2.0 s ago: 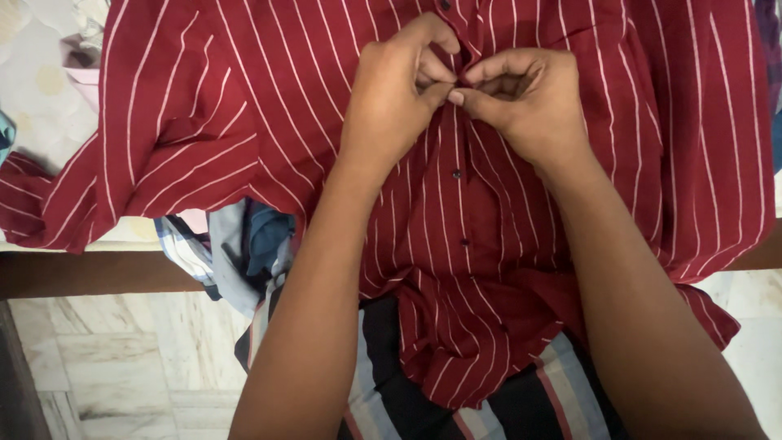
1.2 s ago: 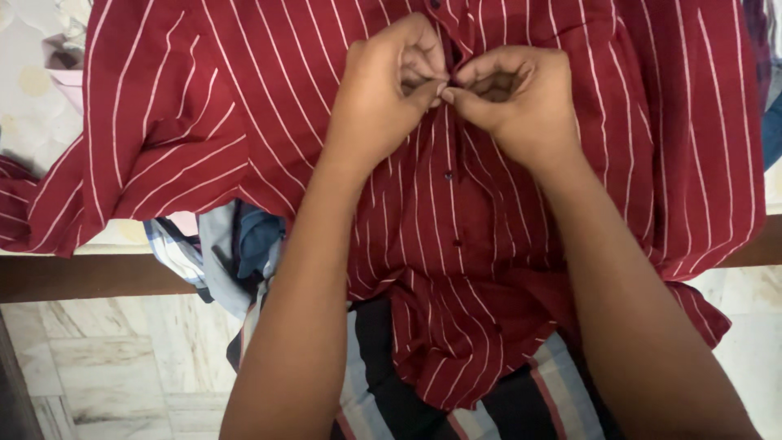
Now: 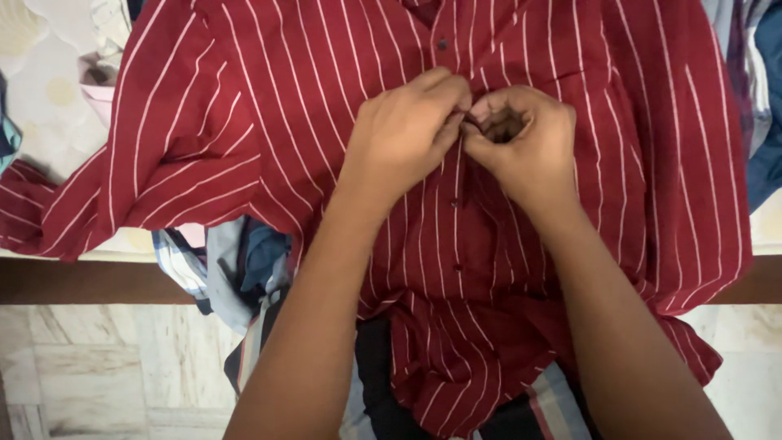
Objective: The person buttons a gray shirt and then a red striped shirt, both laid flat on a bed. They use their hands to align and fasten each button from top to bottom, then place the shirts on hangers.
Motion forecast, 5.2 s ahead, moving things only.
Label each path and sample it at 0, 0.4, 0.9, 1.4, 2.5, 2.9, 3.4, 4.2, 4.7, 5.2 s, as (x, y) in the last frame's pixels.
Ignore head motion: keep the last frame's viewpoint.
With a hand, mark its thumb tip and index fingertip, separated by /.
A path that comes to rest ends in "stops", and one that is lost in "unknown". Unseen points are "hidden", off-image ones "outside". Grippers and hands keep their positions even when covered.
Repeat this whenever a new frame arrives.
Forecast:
red shirt with white stripes: (455, 196) (460, 194) (459, 194) (457, 184) (441, 85) (447, 94) (440, 120) (453, 126) (454, 129) (460, 131)
right hand: (469, 127)/(475, 114) (473, 122)/(483, 112) (474, 120)/(481, 111) (471, 118)/(480, 113) (485, 132)/(494, 113) (470, 103)/(474, 86) (460, 91)/(464, 83) (469, 99)/(477, 91) (470, 99)/(474, 91) (477, 103)/(482, 93)

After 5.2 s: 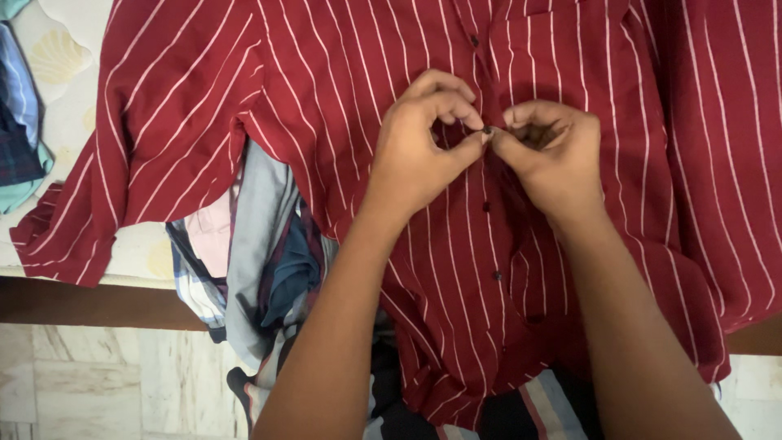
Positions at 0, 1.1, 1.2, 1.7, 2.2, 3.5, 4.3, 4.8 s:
red shirt with white stripes: (477, 161) (480, 157) (479, 157) (480, 159) (483, 157) (486, 151) (488, 102) (496, 97)
left hand: (478, 139)/(474, 127) (478, 128)/(481, 117) (477, 127)/(481, 116) (484, 123)/(490, 113) (483, 115)/(515, 73) (486, 117)/(489, 110) (477, 174)/(475, 138) (468, 160)/(468, 150)
right hand: (492, 132)/(497, 122) (498, 131)/(499, 116) (498, 129)/(499, 115) (493, 130)/(508, 114) (499, 127)/(508, 118) (510, 125)/(512, 128) (512, 137)/(523, 128) (518, 148)/(523, 138)

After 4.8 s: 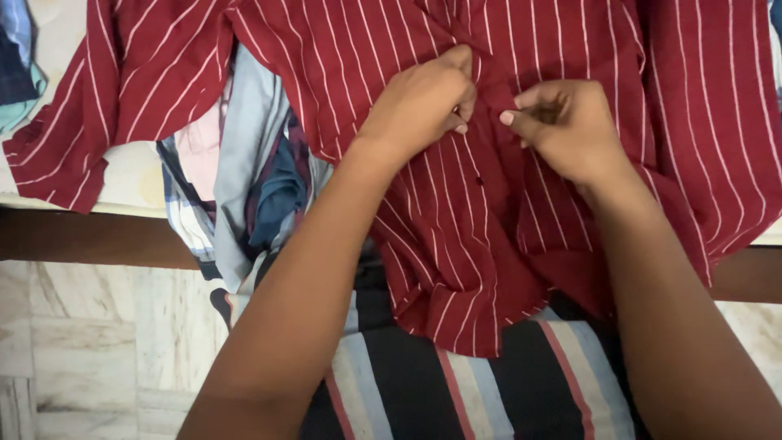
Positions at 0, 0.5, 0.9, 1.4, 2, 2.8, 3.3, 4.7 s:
red shirt with white stripes: (486, 66) (486, 56) (491, 63) (495, 59) (495, 62) (501, 77) (515, 82) (517, 62)
left hand: (459, 126)/(459, 114) (486, 111)/(475, 93) (485, 125)/(483, 109) (493, 116)/(501, 103) (493, 114)/(495, 104) (501, 114)/(507, 100) (508, 115)/(509, 103) (498, 99)/(503, 96)
right hand: (506, 117)/(511, 110) (509, 107)/(519, 102) (507, 116)/(518, 109) (513, 115)/(519, 104) (513, 119)/(519, 106) (515, 120)/(521, 115) (525, 124)/(527, 115) (524, 111)/(528, 107)

